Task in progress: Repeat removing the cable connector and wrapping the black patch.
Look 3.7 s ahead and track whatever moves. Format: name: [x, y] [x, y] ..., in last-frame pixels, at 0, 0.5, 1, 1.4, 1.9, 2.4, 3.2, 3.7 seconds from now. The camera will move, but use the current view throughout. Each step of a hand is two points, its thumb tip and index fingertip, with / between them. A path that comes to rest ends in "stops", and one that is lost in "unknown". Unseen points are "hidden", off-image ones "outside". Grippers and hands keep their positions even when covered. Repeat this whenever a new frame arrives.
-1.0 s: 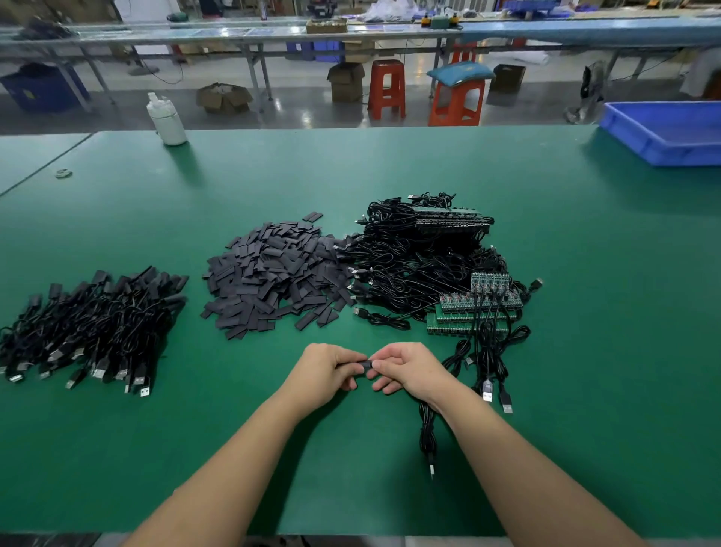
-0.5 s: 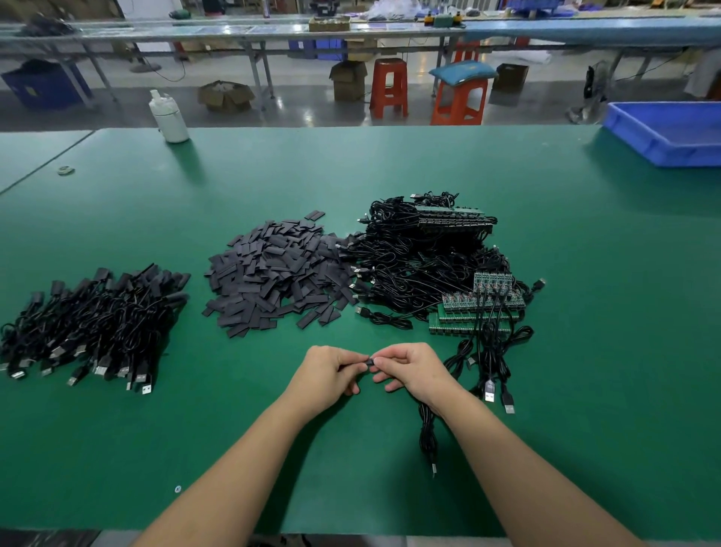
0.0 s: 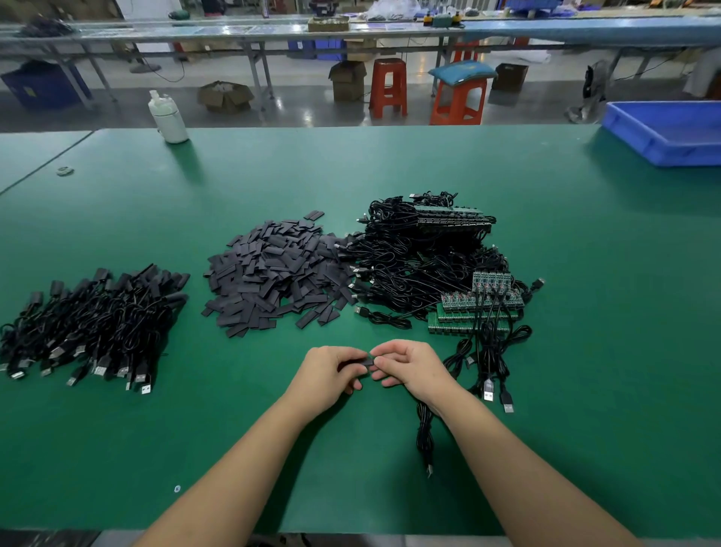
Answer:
black bundled USB cable: [425, 429] [425, 431] [425, 432] [427, 434] [428, 433] [429, 433] [371, 388] hidden
flat black sleeve patch: [366, 361] [367, 366] [372, 365] [364, 354] [362, 355] [363, 356] [376, 274] hidden
left hand: [360, 368]/[374, 360] [364, 369]/[376, 366] [367, 368]/[371, 367] [359, 361]/[367, 344] [355, 361]/[360, 350] [355, 362]/[361, 353] [369, 357]/[376, 362] [189, 292]/[194, 296]
right hand: [376, 363]/[371, 358] [377, 371]/[375, 363] [379, 368]/[373, 364] [377, 354]/[374, 359] [375, 360]/[369, 361] [375, 362]/[369, 364] [374, 289]/[368, 287] [375, 352]/[382, 329]

